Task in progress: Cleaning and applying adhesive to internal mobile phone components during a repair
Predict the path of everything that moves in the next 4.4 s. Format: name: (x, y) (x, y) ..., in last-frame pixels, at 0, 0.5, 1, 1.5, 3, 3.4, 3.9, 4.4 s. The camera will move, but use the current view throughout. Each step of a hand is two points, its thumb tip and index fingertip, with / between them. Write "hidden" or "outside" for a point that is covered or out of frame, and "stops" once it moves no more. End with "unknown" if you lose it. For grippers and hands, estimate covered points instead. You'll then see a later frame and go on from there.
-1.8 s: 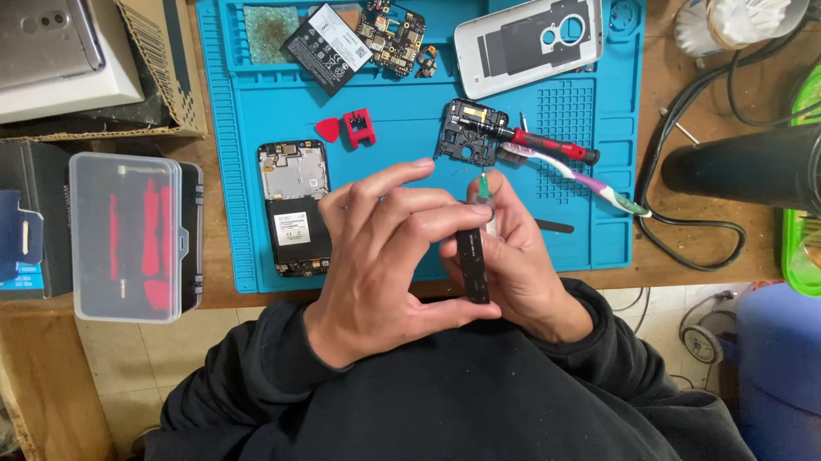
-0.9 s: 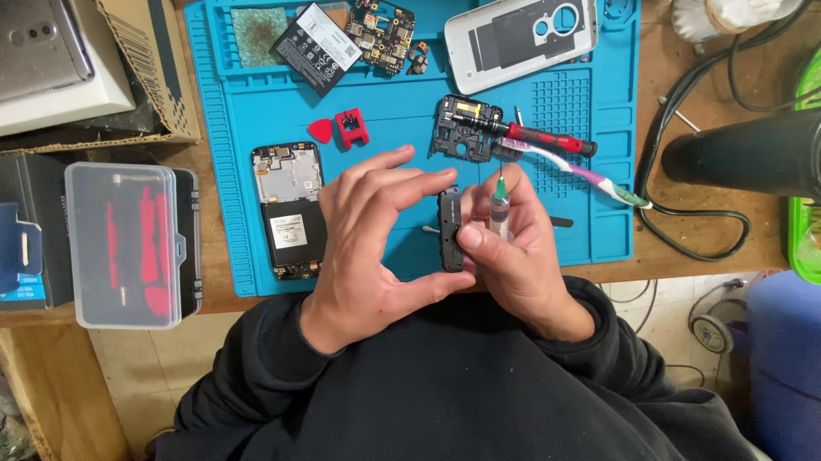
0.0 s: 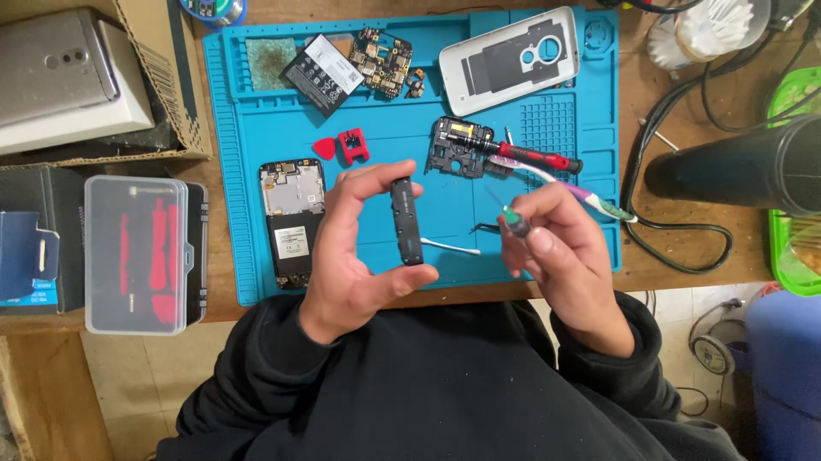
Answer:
narrow black plastic phone module: (407, 222) (405, 231) (405, 235) (405, 237) (423, 257) (423, 256) (426, 262) (429, 268)
clear syringe with green needle hub: (518, 227) (523, 254) (520, 261) (519, 261) (534, 261) (538, 266) (545, 273) (556, 262)
left hand: (434, 270)/(408, 170) (436, 289)/(409, 180) (434, 292)/(408, 182) (432, 296)/(411, 183) (445, 321)/(432, 205) (443, 320)/(433, 204) (445, 322)/(437, 209) (444, 332)/(442, 218)
right hand: (532, 233)/(513, 228) (514, 260)/(507, 242) (500, 275)/(514, 247) (493, 272)/(513, 255) (561, 258)/(568, 248) (562, 263)/(572, 250) (569, 275)/(583, 259) (580, 267)/(596, 250)

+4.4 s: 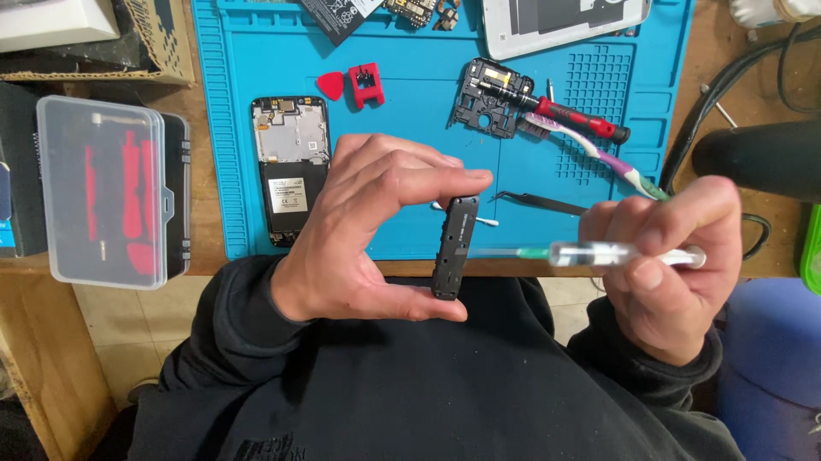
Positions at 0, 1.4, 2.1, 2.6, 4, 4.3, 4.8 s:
narrow black plastic phone module: (454, 247) (462, 256) (463, 262) (463, 248) (465, 254) (460, 251) (459, 249)
clear syringe with green needle hub: (605, 254) (601, 278) (609, 276) (621, 255) (630, 255) (617, 258) (616, 255)
left hand: (466, 323)/(476, 188) (465, 328)/(486, 199) (468, 335)/(488, 212) (476, 318)/(486, 194) (467, 326)/(489, 201) (472, 323)/(481, 195) (471, 323)/(478, 193)
right hand: (639, 264)/(657, 243) (641, 286)/(659, 264) (643, 281)/(666, 263) (655, 268)/(684, 247) (662, 267)/(693, 251) (650, 272)/(679, 252) (646, 265)/(677, 249)

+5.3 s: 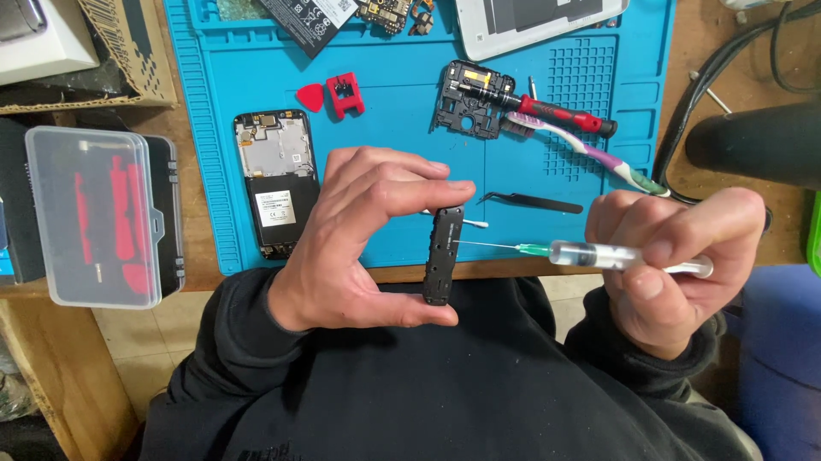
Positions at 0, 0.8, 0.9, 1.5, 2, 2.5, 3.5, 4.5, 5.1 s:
narrow black plastic phone module: (443, 255) (443, 245) (444, 248) (445, 254) (445, 247) (422, 209) (458, 217) (469, 236) (471, 234)
clear syringe with green needle hub: (605, 256) (628, 252) (610, 259) (603, 258) (640, 225) (500, 232) (493, 210) stops
purple, white and green toothbrush: (589, 150) (589, 150) (589, 150) (589, 150) (589, 150) (589, 153) (589, 159) (558, 267) (567, 243)
left hand: (456, 327)/(460, 200) (457, 311)/(460, 187) (458, 314)/(461, 190) (457, 325)/(464, 200) (458, 315)/(462, 192) (448, 272)/(426, 146) (479, 273)/(464, 160) (482, 298)/(484, 189) (485, 293)/(487, 186)
right hand: (637, 266)/(669, 250) (655, 260)/(690, 248) (632, 270)/(671, 255) (630, 269)/(660, 251) (660, 228)/(698, 224) (484, 231)/(508, 233) (594, 173)/(611, 157) (552, 275)/(577, 263) (551, 248)/(582, 240)

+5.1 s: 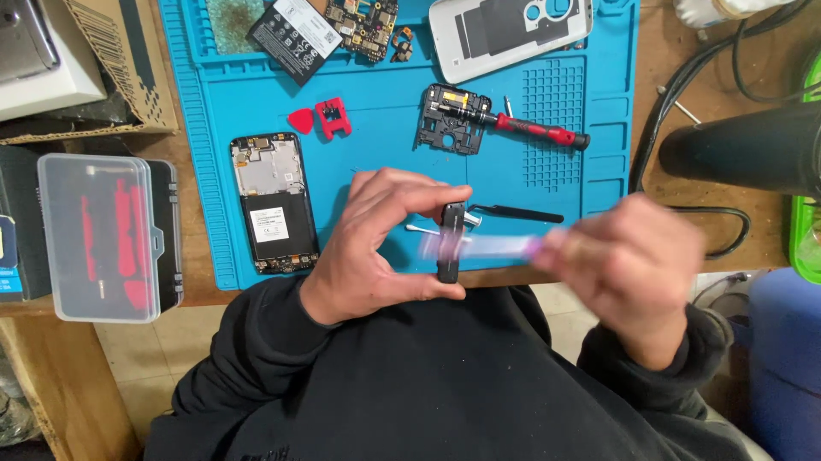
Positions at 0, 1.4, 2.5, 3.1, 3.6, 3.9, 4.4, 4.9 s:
narrow black plastic phone module: (450, 242) (427, 254) (429, 268) (436, 251) (428, 252) (427, 256) (424, 251) (415, 232)
purple, white and green toothbrush: (539, 247) (541, 249) (544, 245) (513, 277) (525, 255) (547, 227) (532, 256) (562, 221)
left hand: (466, 297)/(463, 196) (443, 319)/(443, 201) (443, 335)/(449, 214) (447, 316)/(449, 208) (440, 320)/(441, 201) (439, 317)/(441, 201) (433, 317)/(437, 198) (444, 281)/(419, 183)
right hand: (528, 254)/(556, 245) (538, 254)/(564, 250) (542, 252)/(570, 248) (511, 289)/(530, 267) (521, 256)/(550, 251) (542, 232)/(575, 226) (533, 270)/(550, 254) (557, 230)/(590, 226)

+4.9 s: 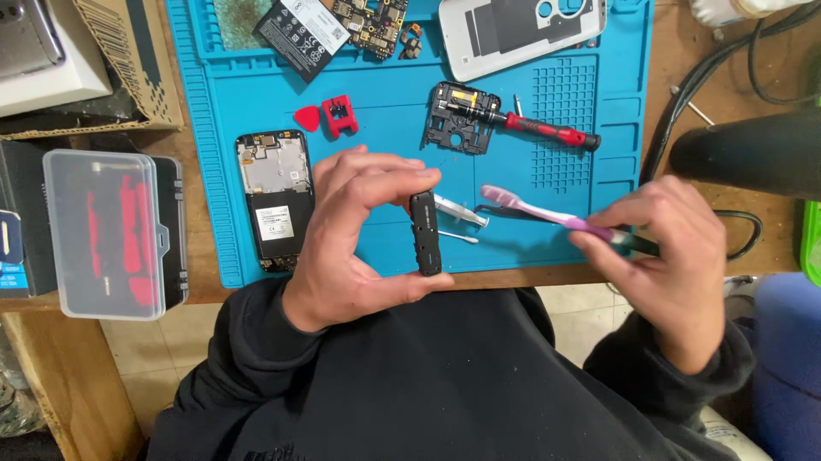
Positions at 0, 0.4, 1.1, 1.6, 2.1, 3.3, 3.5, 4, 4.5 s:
narrow black plastic phone module: (425, 233) (444, 233) (450, 249) (447, 253) (372, 210) (411, 247) (414, 248) stops
clear syringe with green needle hub: (450, 206) (450, 206) hidden hidden (438, 205) (565, 261) (552, 264) (548, 263) (557, 264)
purple, white and green toothbrush: (575, 224) (565, 181) stops
left hand: (453, 283)/(429, 183) (468, 242)/(444, 199) (465, 306)/(441, 199) (461, 325)/(451, 197) (408, 263)/(364, 151) (421, 314)/(415, 192) (424, 316)/(417, 192) stops
right hand: (567, 231)/(602, 228) (484, 274)/(496, 226) (462, 262)/(427, 272) (466, 270)/(427, 282) (455, 223)/(473, 201) (606, 267)/(624, 244) (590, 264)/(608, 245) (586, 262)/(606, 245) (596, 267)/(623, 249)

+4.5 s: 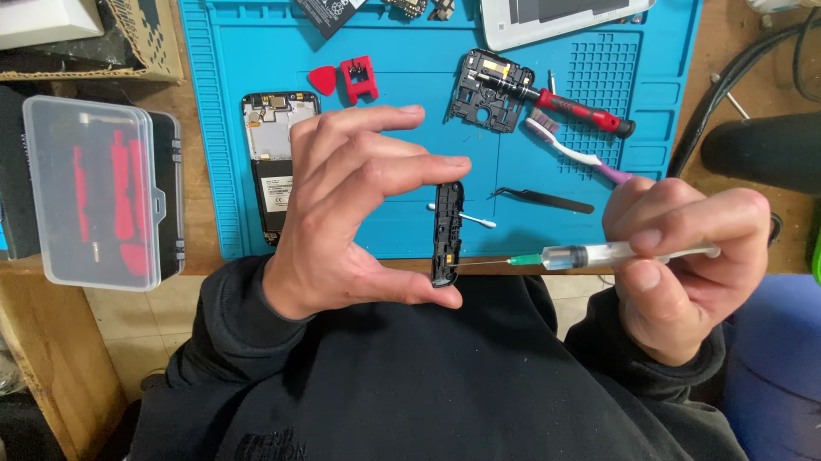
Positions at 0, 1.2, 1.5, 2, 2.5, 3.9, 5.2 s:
narrow black plastic phone module: (448, 234) (456, 240) (454, 240) (457, 239) (457, 237) (458, 235) (460, 203)
clear syringe with green needle hub: (600, 255) (605, 256) (609, 245) (609, 250) (618, 252) (626, 251) (605, 224)
left hand: (456, 307)/(455, 172) (462, 310)/(465, 182) (461, 313)/(464, 182) (465, 309)/(468, 181) (464, 306)/(467, 180) (465, 305)/(467, 179) (470, 272)/(466, 140)
right hand: (640, 261)/(666, 243) (641, 268)/(673, 247) (642, 253)/(680, 237) (642, 264)/(675, 243) (652, 264)/(684, 248) (669, 289)/(688, 260) (610, 243)/(648, 249)

